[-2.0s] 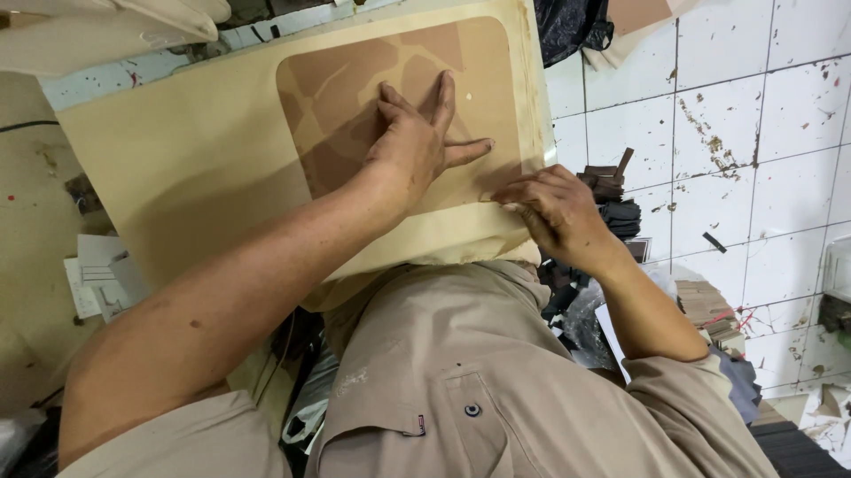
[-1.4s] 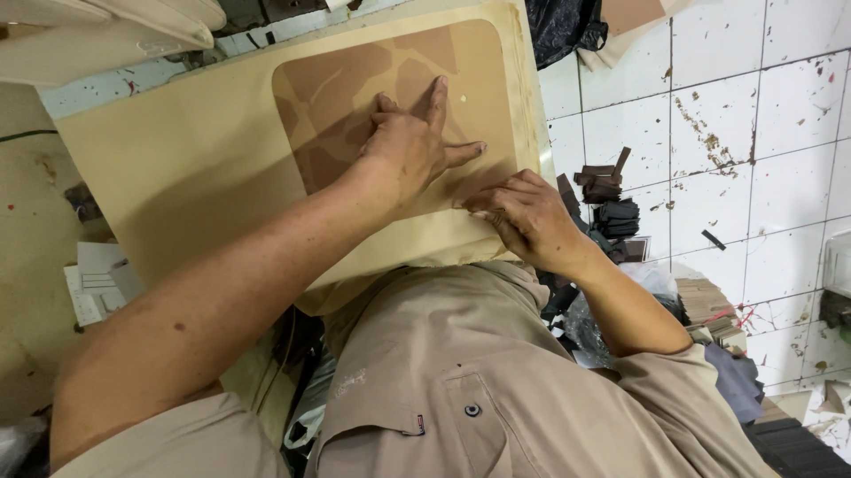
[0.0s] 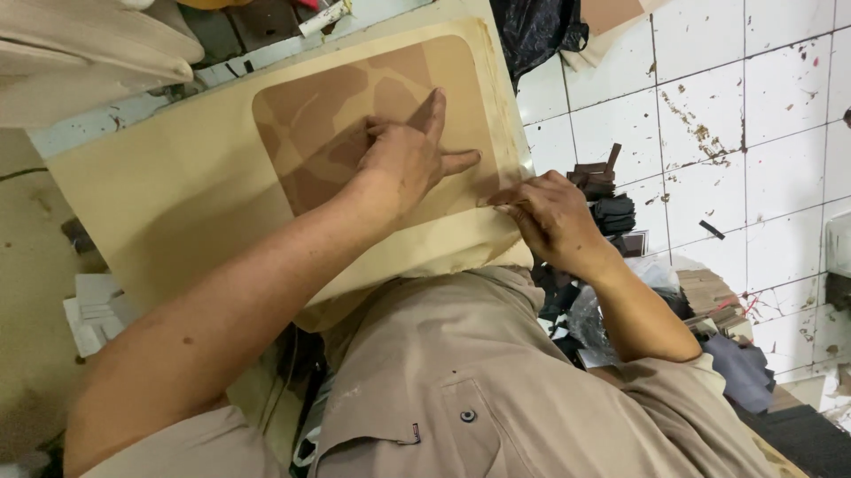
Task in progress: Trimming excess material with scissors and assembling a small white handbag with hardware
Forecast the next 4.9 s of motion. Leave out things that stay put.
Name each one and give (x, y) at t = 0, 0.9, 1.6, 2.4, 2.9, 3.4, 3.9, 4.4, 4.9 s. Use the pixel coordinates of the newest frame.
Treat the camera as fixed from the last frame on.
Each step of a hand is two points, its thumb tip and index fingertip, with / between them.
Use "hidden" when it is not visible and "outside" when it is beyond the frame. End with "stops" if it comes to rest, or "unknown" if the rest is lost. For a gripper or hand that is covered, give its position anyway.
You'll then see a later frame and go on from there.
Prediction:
thin marking pen: (492, 203) (512, 156) (476, 31) (490, 61) (493, 73) (497, 110) (506, 145) (512, 172) (506, 206)
left hand: (414, 157)/(475, 155) (415, 158)/(475, 153) (412, 139)/(483, 136) (417, 149)/(477, 138) (419, 148)/(476, 140) (424, 160)/(473, 139) (415, 150)/(477, 142) (417, 154)/(479, 147) (404, 153)/(486, 146)
right hand: (497, 206)/(492, 202) (523, 157)/(512, 148) (486, 35)/(483, 29) (501, 64)/(489, 62) (505, 82)/(491, 77) (514, 119)/(495, 115) (527, 156)/(509, 149) (528, 185)/(514, 182) (520, 215)/(508, 212)

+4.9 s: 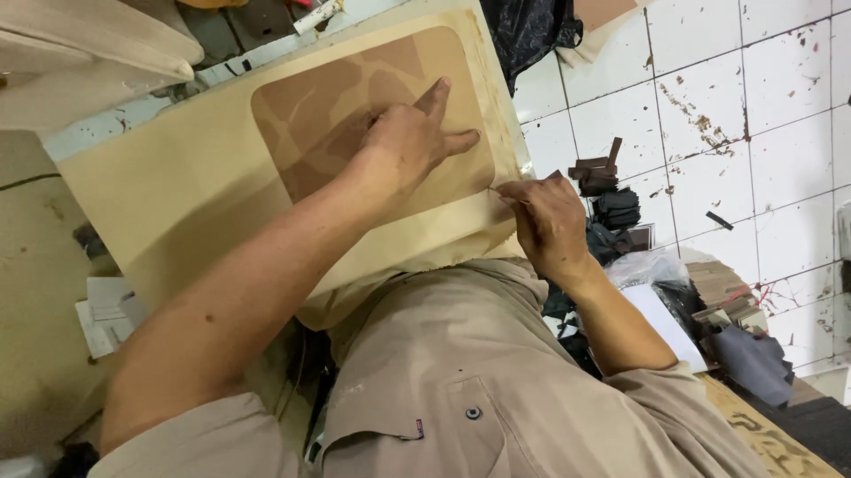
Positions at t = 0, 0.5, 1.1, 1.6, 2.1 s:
thin marking pen: (500, 189) (497, 188) (506, 158) (489, 72) (413, 11)
left hand: (398, 143)/(478, 133) (397, 132)/(480, 134) (408, 144)/(471, 137) (416, 144)/(471, 135) (422, 142)/(466, 121)
right hand: (514, 196)/(502, 194) (507, 193)/(497, 191) (518, 160)/(508, 159) (501, 70)/(490, 69) (422, 4)/outside

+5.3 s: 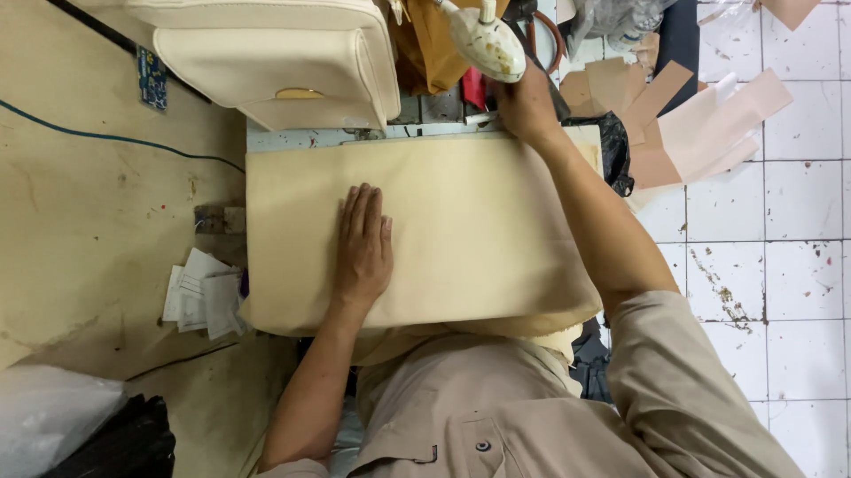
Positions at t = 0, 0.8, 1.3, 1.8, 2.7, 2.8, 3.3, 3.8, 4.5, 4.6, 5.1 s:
red-handled scissors: (540, 42) (541, 45) hidden hidden (702, 297) (698, 294) (679, 290) stops
left hand: (387, 220)/(379, 190) (390, 219)/(380, 191) (392, 220)/(382, 193) (392, 219)/(381, 190) (534, 310)/(540, 283) (538, 304)/(542, 278) (557, 309)/(565, 289) (556, 298)/(548, 249) stops
right hand: (498, 78)/(504, 54) (545, 40)/(536, 34) unknown

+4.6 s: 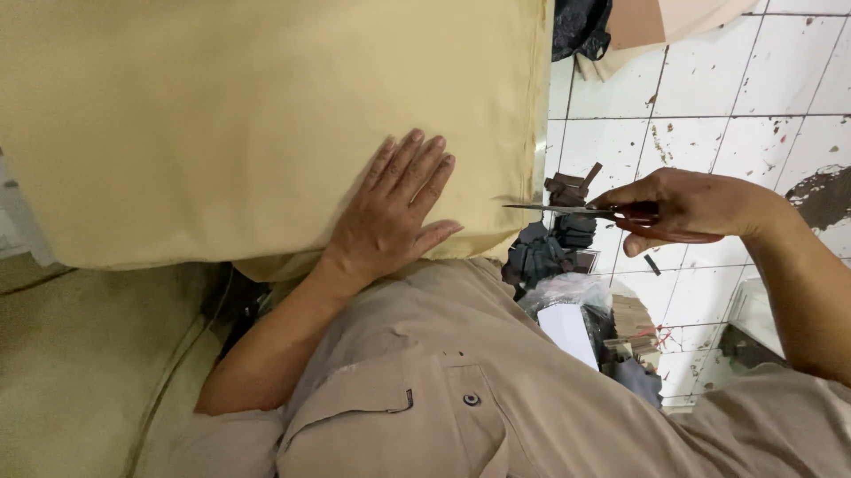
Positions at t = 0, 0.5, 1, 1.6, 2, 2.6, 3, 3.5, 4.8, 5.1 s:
red-handled scissors: (609, 215) (608, 216) (602, 215) (611, 216) (598, 216) (584, 214) (580, 214) (566, 215) (527, 220) (519, 221)
left hand: (461, 221)/(452, 158) (462, 222)/(451, 158) (462, 223)/(449, 158) (461, 224)/(451, 159) (461, 225)/(447, 160) (459, 228)/(446, 161) (460, 229)/(447, 162) (459, 230)/(445, 163) (400, 272)/(418, 262) (402, 274)/(418, 263)
right hand: (622, 253)/(587, 218) (624, 251)/(591, 227) (613, 252)/(577, 216) (624, 253)/(594, 226) (608, 255)/(577, 224) (589, 251)/(564, 225) (587, 249)/(563, 224) (570, 251)/(556, 229) (530, 253)/(527, 233) (520, 256)/(528, 237)

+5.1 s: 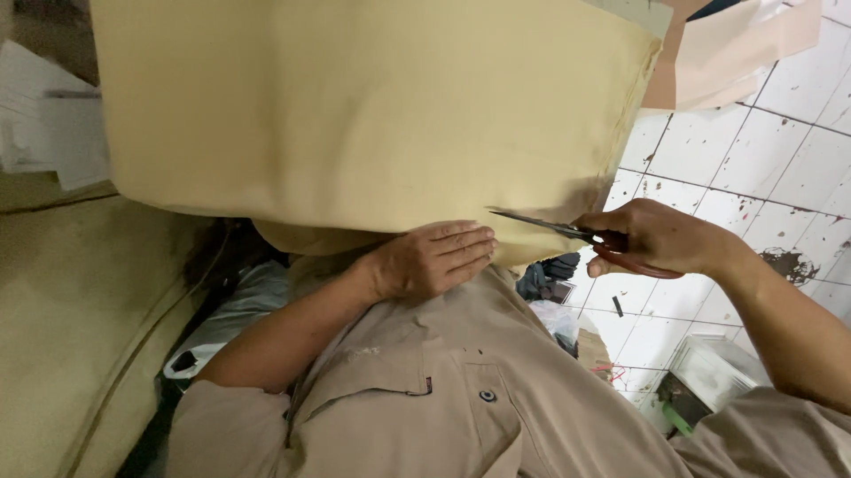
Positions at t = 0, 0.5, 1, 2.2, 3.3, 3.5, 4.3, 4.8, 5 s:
red-handled scissors: (589, 238) (575, 236) (557, 234) (504, 222) (476, 228) (470, 230) (437, 252) (424, 261) (404, 257)
left hand: (478, 265)/(494, 258) (475, 263)/(493, 257) (471, 267)/(489, 260) (470, 263)/(484, 258) (398, 247)/(401, 242) (335, 184)/(326, 134) (338, 186)/(322, 125) stops
right hand: (587, 269)/(592, 254) (570, 265)/(606, 248) (553, 260)/(564, 253) (503, 245)/(529, 242) (467, 256)/(474, 246) (469, 247)/(467, 238) (421, 276)/(443, 275) (410, 283)/(429, 286) (398, 271)/(404, 285)

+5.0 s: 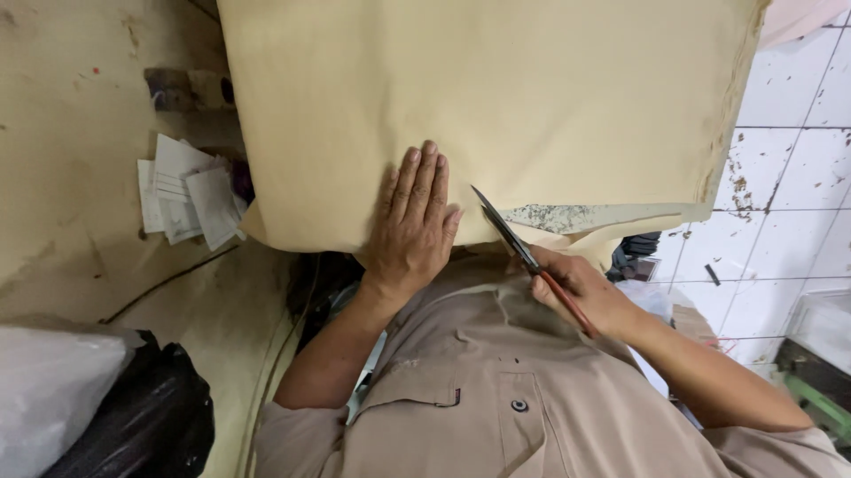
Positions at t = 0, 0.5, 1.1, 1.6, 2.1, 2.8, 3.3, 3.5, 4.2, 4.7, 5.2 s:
red-handled scissors: (531, 262) (504, 271) (489, 266) (481, 264) (482, 271) (482, 247) (483, 227) (483, 227) (483, 231) (481, 213) (484, 193)
right hand: (530, 277)/(532, 288) (497, 285)/(494, 293) (491, 269)/(458, 282) (478, 264)/(451, 279) (481, 271)/(455, 296) (483, 245)/(454, 269) (487, 222)/(454, 252) (485, 220)/(457, 256) (485, 221)/(459, 256) (485, 203)/(459, 242) (486, 176)/(455, 215)

